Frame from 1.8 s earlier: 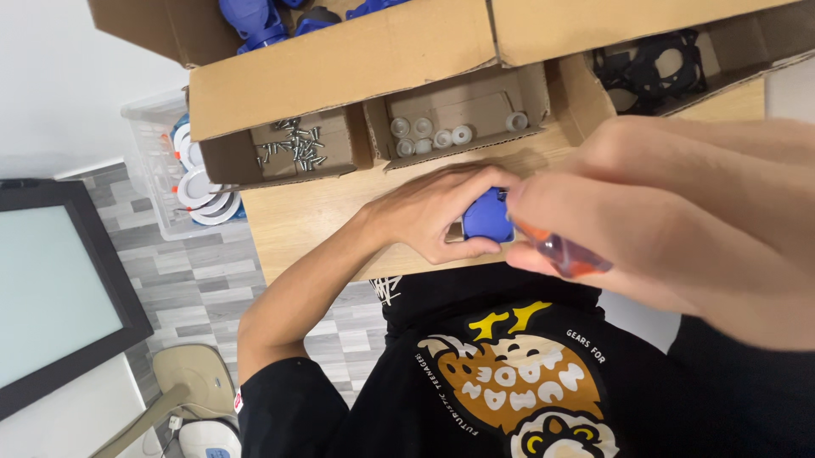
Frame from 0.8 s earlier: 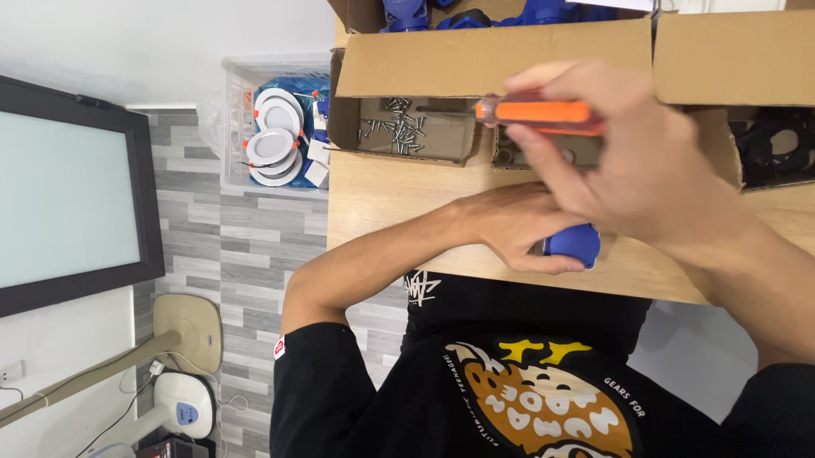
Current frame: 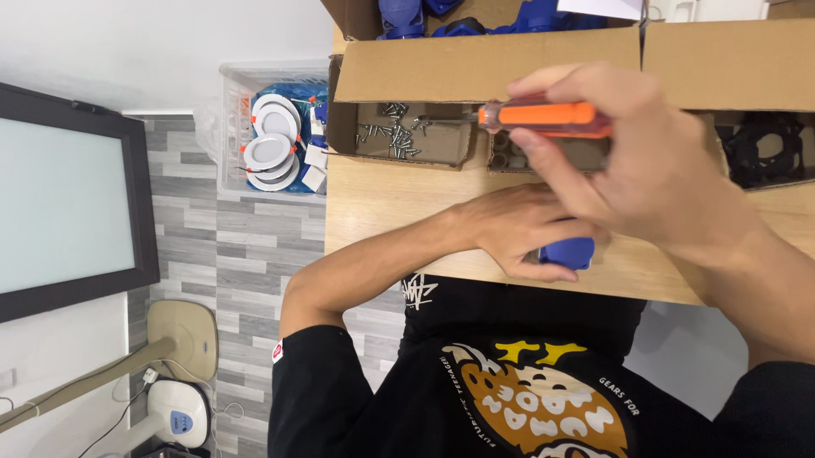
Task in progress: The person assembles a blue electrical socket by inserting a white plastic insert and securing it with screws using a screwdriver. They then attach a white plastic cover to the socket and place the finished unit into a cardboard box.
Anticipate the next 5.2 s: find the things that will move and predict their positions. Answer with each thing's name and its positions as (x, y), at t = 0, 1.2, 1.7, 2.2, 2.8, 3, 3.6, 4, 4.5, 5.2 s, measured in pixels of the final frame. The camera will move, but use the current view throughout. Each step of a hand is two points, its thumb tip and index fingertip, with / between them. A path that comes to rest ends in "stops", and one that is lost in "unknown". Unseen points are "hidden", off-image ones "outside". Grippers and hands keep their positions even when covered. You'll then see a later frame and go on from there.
orange-handled screwdriver: (494, 117) (744, 275) (751, 284) (732, 341) (753, 324) (749, 314) (719, 306) (703, 297) (700, 326) (705, 326)
small silver screw: hidden (522, 238) (529, 262) (546, 321) (607, 294) (607, 288) (618, 290) (614, 286) (622, 294) (627, 297)
left hand: (573, 278)/(604, 235) (531, 246)/(528, 235) (540, 273)/(535, 263) (557, 330)/(547, 319) (581, 296)/(588, 240) (578, 298)/(598, 249) (569, 285)/(590, 247) (562, 283)/(592, 247) stops
right hand: (519, 142)/(534, 98) outside outside outside/(791, 313) outside outside (764, 336)/(748, 250) (689, 309)/(758, 268) (703, 364)/(732, 324) (645, 312)/(787, 316)

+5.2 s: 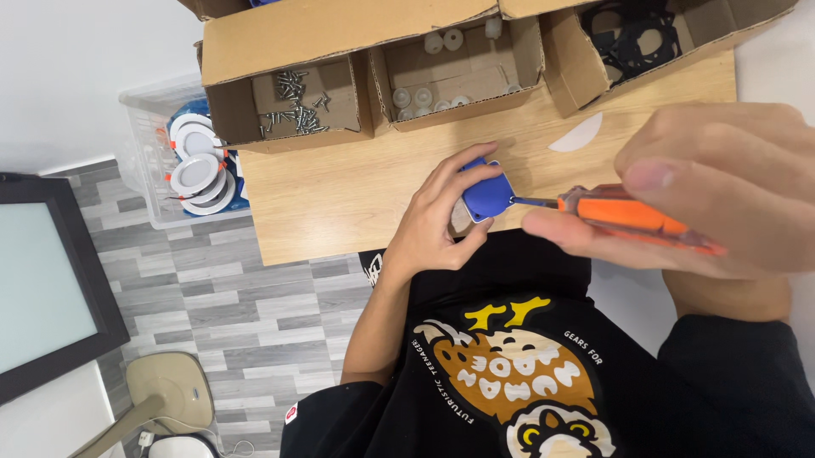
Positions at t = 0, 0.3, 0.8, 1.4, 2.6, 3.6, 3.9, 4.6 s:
orange-handled screwdriver: (583, 206) (586, 225) (581, 199) (595, 231) (576, 222) (577, 230) (574, 218) (570, 218)
right hand: (539, 213)/(638, 167) (640, 248)/(549, 201) (632, 188)/(596, 216) (629, 250)/(553, 216) (610, 245)/(576, 225) (593, 237)/(582, 245) (550, 216)/(584, 201) (569, 252)/(588, 225)

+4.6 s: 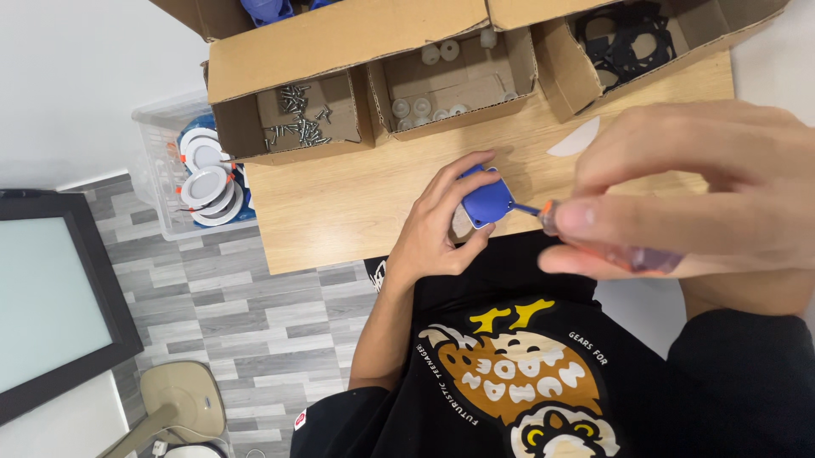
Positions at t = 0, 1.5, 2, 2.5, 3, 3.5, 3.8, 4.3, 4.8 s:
orange-handled screwdriver: (558, 220) (557, 225) (551, 180) (573, 190) (530, 99) (369, 87) (380, 77) (446, 121) (583, 208)
blue electrical socket: (485, 198) (486, 198) (487, 198) (486, 202) (489, 211) (497, 215) (487, 200) (481, 206) (483, 220)
small silver screw: (511, 205) (506, 200) (502, 185) (508, 191) hidden hidden hidden hidden hidden
small silver screw: hidden hidden hidden hidden hidden (293, 99) (292, 99) (289, 99) (391, 198)
left hand: (489, 222)/(497, 179) (494, 219)/(493, 176) (510, 227)/(484, 176) (511, 234)/(485, 180) (515, 242)/(487, 185) (512, 231)/(498, 186) (516, 232)/(482, 162) (516, 250)/(473, 165) (384, 239)/(376, 213)
right hand: (559, 253)/(574, 226) (593, 232)/(557, 230) (596, 181)/(586, 118) (562, 209)/(583, 158) (480, 128)/(484, 84) (393, 99)/(397, 74) (419, 96)/(433, 56) (500, 133)/(551, 118) (648, 220)/(705, 197)

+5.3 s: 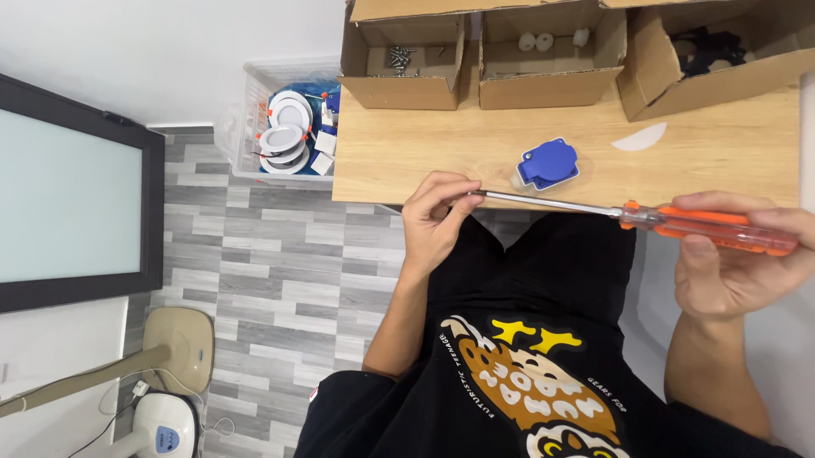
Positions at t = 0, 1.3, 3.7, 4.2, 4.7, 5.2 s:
orange-handled screwdriver: (637, 216) (665, 229) hidden hidden (645, 130) (616, 124)
blue electrical socket: (549, 164) (549, 164) (541, 164) (537, 160) (533, 170) (539, 168)
small silver screw: (472, 192) (503, 239) hidden hidden (555, 171) (551, 160)
left hand: (479, 196)/(478, 186) (497, 243)/(494, 244) (542, 194)/(556, 138) (538, 191)/(551, 133) (538, 197)/(551, 143) (541, 198)/(557, 141)
right hand: (697, 230)/(762, 219) (728, 236)/(804, 194) unknown

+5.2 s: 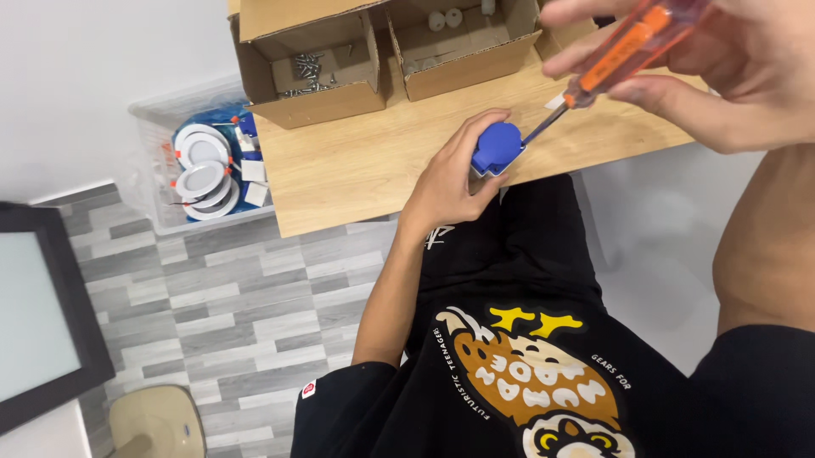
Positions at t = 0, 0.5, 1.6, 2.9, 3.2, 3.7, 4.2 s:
orange-handled screwdriver: (581, 93) hidden (623, 84) (619, 8) (574, 24) (605, 14) outside
blue electrical socket: (497, 148) (506, 152) (509, 145) (504, 128) (506, 129) (506, 109) (504, 117)
left hand: (505, 176)/(507, 116) (512, 177)/(516, 117) (516, 172)/(516, 114) (518, 158)/(524, 96) (519, 146)/(524, 95) (528, 147)/(535, 78) (526, 153)/(530, 82)

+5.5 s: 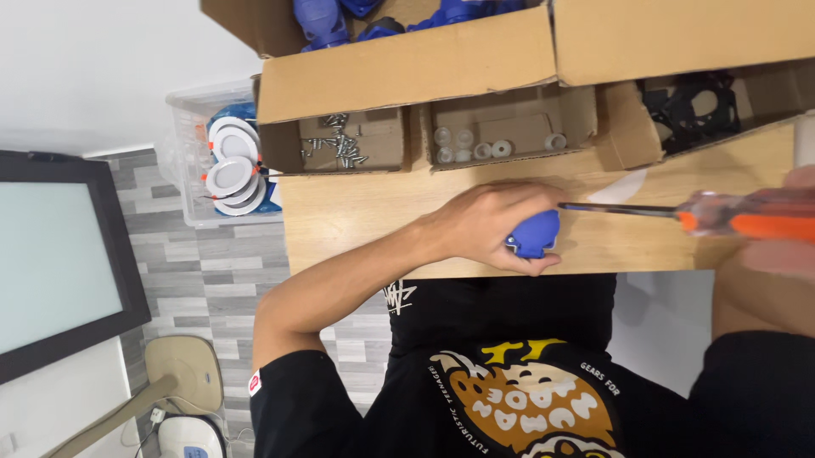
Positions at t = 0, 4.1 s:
orange-handled screwdriver: (698, 215) (699, 237)
blue electrical socket: (534, 233) (548, 244)
left hand: (555, 264)/(559, 211) (506, 243)/(564, 228)
right hand: (703, 233)/(705, 228) (732, 160)/(709, 173)

